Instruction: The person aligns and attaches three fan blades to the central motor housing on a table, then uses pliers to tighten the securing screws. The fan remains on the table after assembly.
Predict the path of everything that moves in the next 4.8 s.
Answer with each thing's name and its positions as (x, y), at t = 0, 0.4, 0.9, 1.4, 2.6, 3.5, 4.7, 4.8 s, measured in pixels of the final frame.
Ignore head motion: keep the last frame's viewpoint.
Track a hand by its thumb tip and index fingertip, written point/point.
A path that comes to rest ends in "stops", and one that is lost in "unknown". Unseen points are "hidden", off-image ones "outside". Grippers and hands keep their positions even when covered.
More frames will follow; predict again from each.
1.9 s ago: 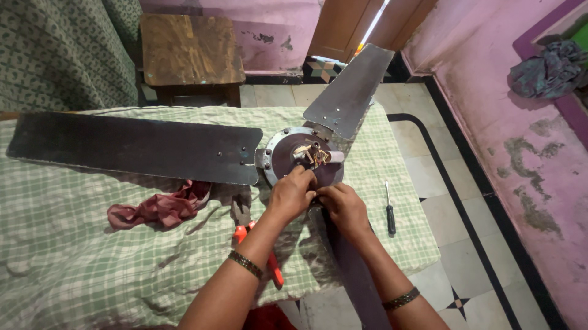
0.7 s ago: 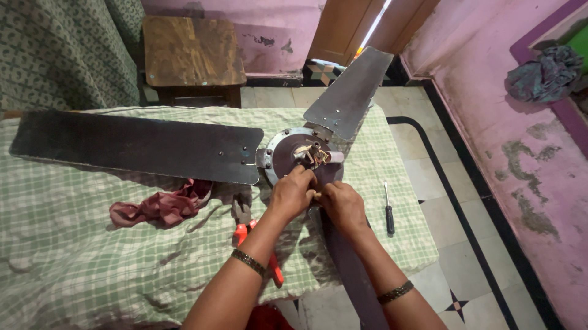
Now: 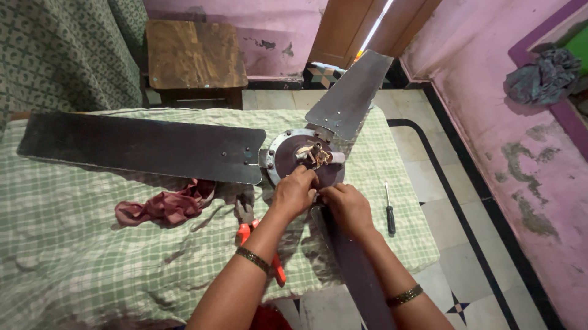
black-handled screwdriver: (390, 214) (390, 214) (390, 214) (390, 214) (394, 208) (341, 183) (339, 189) (338, 189)
left hand: (315, 190)/(314, 183) (314, 191)/(313, 182) (314, 190)/(313, 182) (315, 190)/(314, 182) (315, 190)/(314, 182) (336, 192)/(335, 177) stops
right hand: (326, 200)/(324, 195) (320, 192)/(329, 194) (319, 196)/(327, 195) (321, 197)/(327, 194) (390, 214)/(399, 206) (348, 185)/(343, 173) (346, 185)/(337, 177) (346, 186)/(337, 177)

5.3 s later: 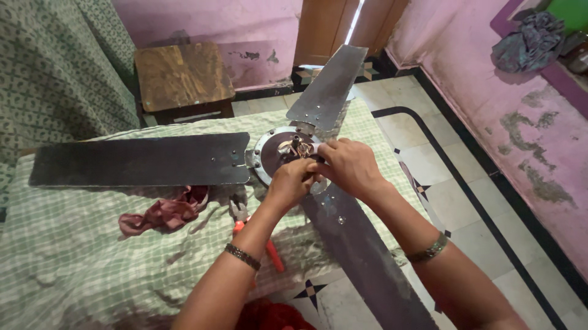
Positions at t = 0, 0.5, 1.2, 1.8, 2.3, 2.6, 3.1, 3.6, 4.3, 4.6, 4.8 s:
right hand: (316, 168)/(324, 156) (322, 170)/(326, 160) (327, 166)/(315, 161) stops

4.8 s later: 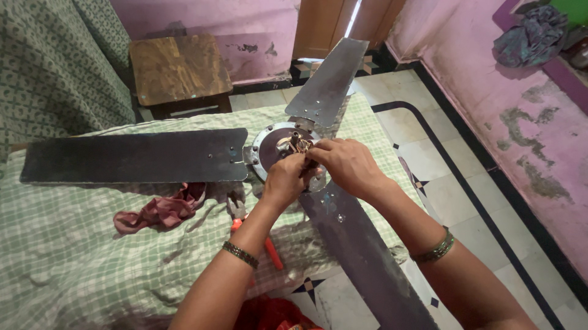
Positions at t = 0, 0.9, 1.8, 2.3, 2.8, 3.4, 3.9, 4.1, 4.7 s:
left hand: (321, 169)/(309, 162) (318, 172)/(320, 161) (316, 169)/(317, 159) (314, 172)/(319, 163) (315, 171)/(320, 163) (316, 174)/(323, 164) (314, 174)/(323, 159) (314, 171)/(319, 164) (314, 171)/(319, 165)
right hand: (326, 162)/(312, 154) (313, 158)/(330, 153) (319, 166)/(325, 152) (320, 164)/(328, 156) (323, 167)/(331, 155) (321, 169)/(324, 151) (319, 163)/(339, 158) (323, 164)/(327, 153) (322, 163)/(328, 155)

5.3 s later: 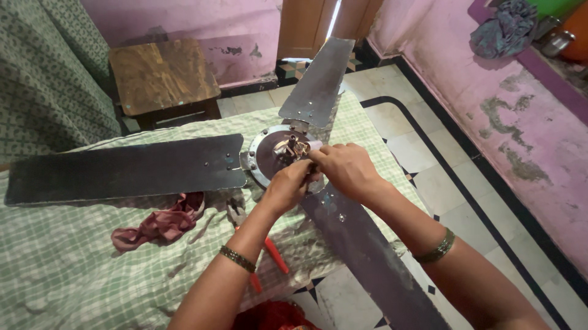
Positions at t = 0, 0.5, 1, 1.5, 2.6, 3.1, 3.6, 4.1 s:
black-handled screwdriver: (313, 168) (311, 170) (311, 171) (313, 171) (300, 171) (315, 174) (311, 166) (316, 166)
left hand: (310, 176)/(315, 167) (312, 178)/(314, 172) (313, 182)/(313, 175) (316, 178)/(314, 173) (295, 140)/(296, 124) (289, 145)/(297, 134) (295, 138)/(291, 125) (295, 135)/(291, 129)
right hand: (324, 167)/(316, 157) (309, 169)/(318, 161) (317, 174)/(318, 171) (317, 170)/(318, 168) (307, 175)/(316, 176) (324, 174)/(330, 178) (313, 171)/(319, 168) (326, 168)/(332, 165)

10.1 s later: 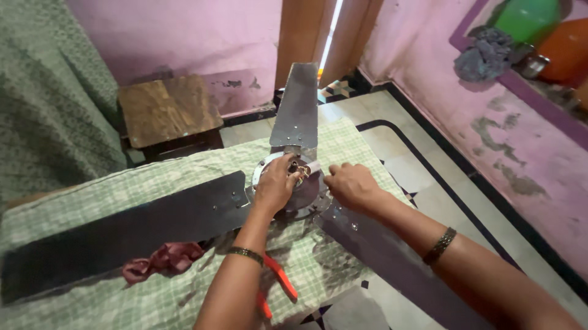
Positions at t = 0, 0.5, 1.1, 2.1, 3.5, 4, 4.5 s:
black-handled screwdriver: (329, 190) (369, 189) (363, 194) stops
orange-handled pliers: (264, 269) (264, 269) (264, 269) (291, 229) (259, 155) stops
left hand: (298, 175)/(290, 156) (298, 183)/(292, 167) (279, 211)/(271, 198) (290, 229)/(290, 215) (246, 108)/(255, 117) (253, 114)/(263, 124) (261, 116)/(269, 126)
right hand: (334, 189)/(333, 185) (371, 193)/(371, 188) (302, 220)/(296, 209) (332, 210)/(306, 193) (294, 128)/(276, 141) (284, 137)/(271, 149) (275, 144)/(267, 154)

